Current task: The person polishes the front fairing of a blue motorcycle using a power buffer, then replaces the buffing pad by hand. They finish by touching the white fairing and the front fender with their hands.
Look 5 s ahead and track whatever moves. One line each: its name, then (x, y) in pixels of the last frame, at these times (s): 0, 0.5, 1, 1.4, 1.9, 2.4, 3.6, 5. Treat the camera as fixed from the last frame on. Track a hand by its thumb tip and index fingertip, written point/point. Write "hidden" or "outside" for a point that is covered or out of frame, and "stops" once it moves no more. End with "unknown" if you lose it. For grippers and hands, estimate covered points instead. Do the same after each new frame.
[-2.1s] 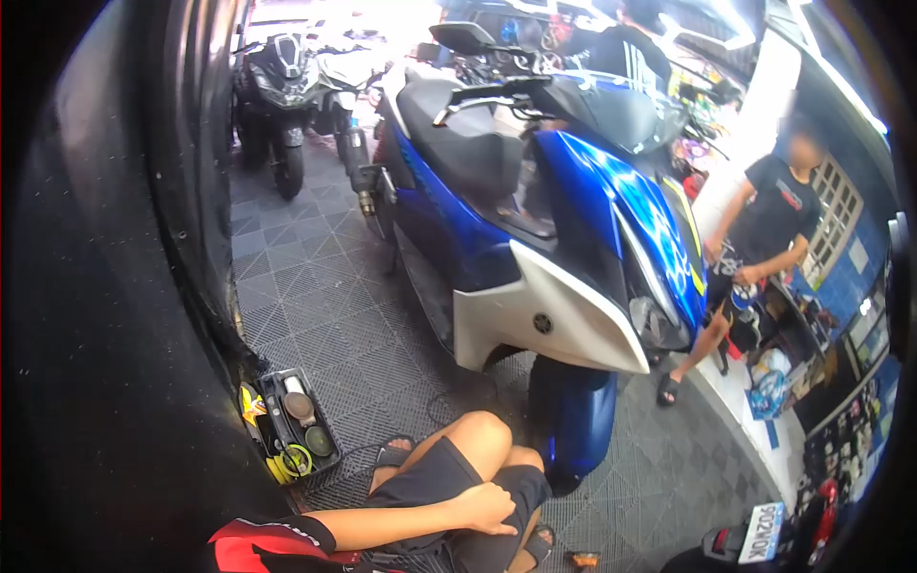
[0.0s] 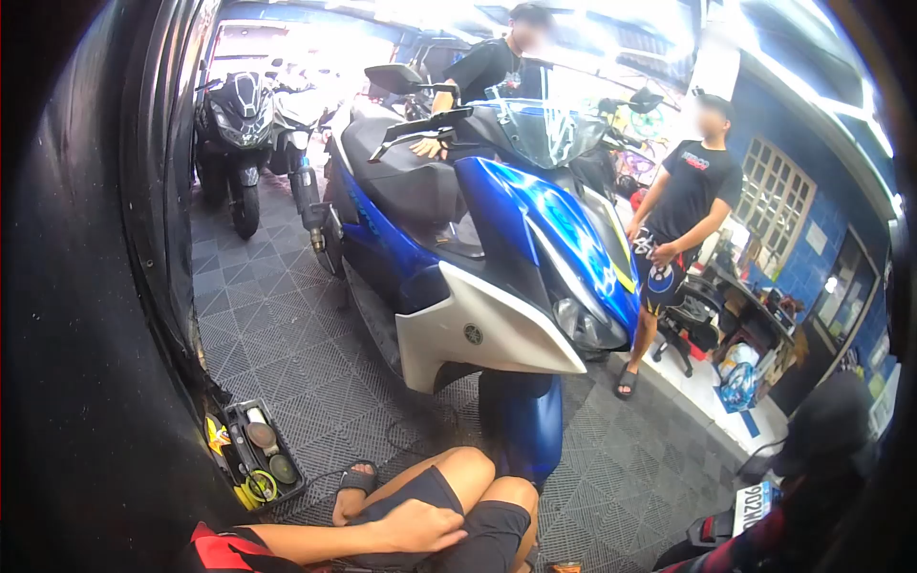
small purple handheld device: hidden hidden hidden outside outside outside (624, 559) hidden
scooter front wheel with blue fender: (521, 427) (521, 427) (521, 427) (521, 427) (521, 427) (521, 427) (520, 422) (554, 412)

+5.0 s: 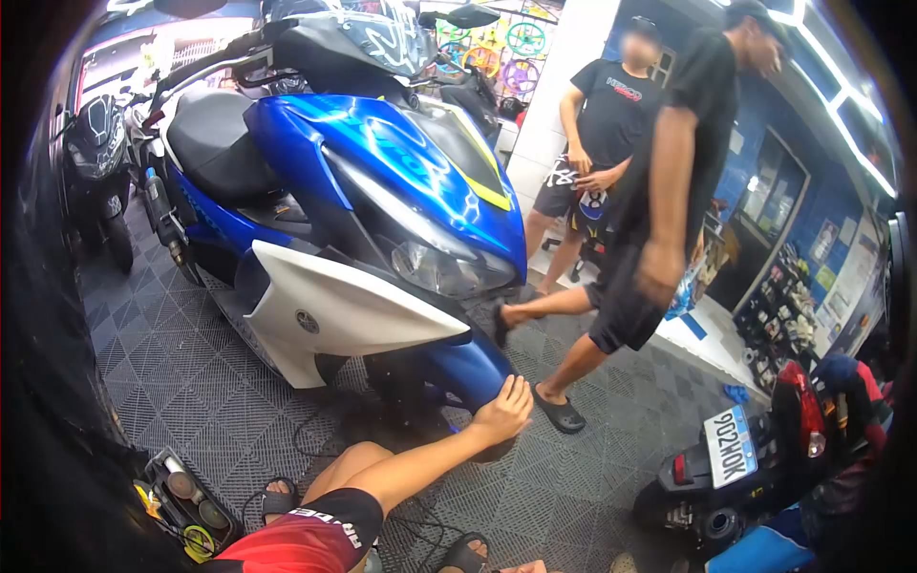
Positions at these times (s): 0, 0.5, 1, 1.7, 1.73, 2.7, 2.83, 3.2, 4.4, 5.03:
small purple handheld device: hidden outside (443, 519) (394, 517) (397, 519) (441, 541) (445, 544) (442, 543) hidden hidden
left hand: (528, 423)/(529, 390) (521, 449)/(525, 422) (308, 409)/(313, 408) (346, 350)/(305, 282) (345, 351)/(307, 283) (305, 276)/(268, 228) (301, 266)/(278, 227) (276, 246)/(279, 222) (335, 347)/(294, 257) (334, 350)/(297, 258)
right hand: outside outside/(504, 571) (424, 524)/(425, 516) (396, 526)/(397, 519) (399, 528)/(401, 521) (449, 553)/(449, 550) (454, 556)/(452, 554) (453, 557)/(450, 554) outside outside

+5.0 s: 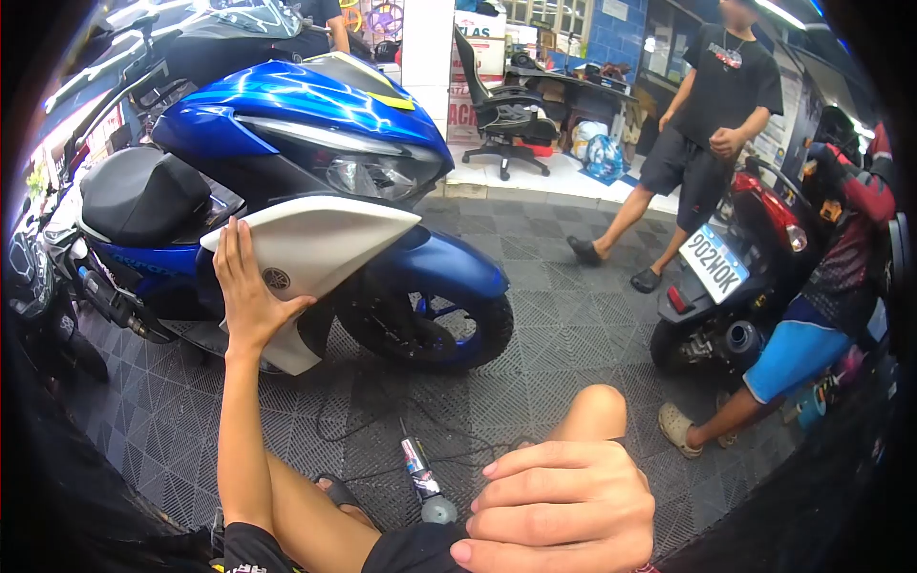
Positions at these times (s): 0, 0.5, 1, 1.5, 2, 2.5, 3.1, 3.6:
right hand: (478, 570)/(470, 545) outside/(504, 566) outside/(505, 559) outside/(511, 563) (517, 571)/(518, 551) (604, 258)/(588, 256) (620, 261)/(605, 258) (616, 260)/(602, 257)

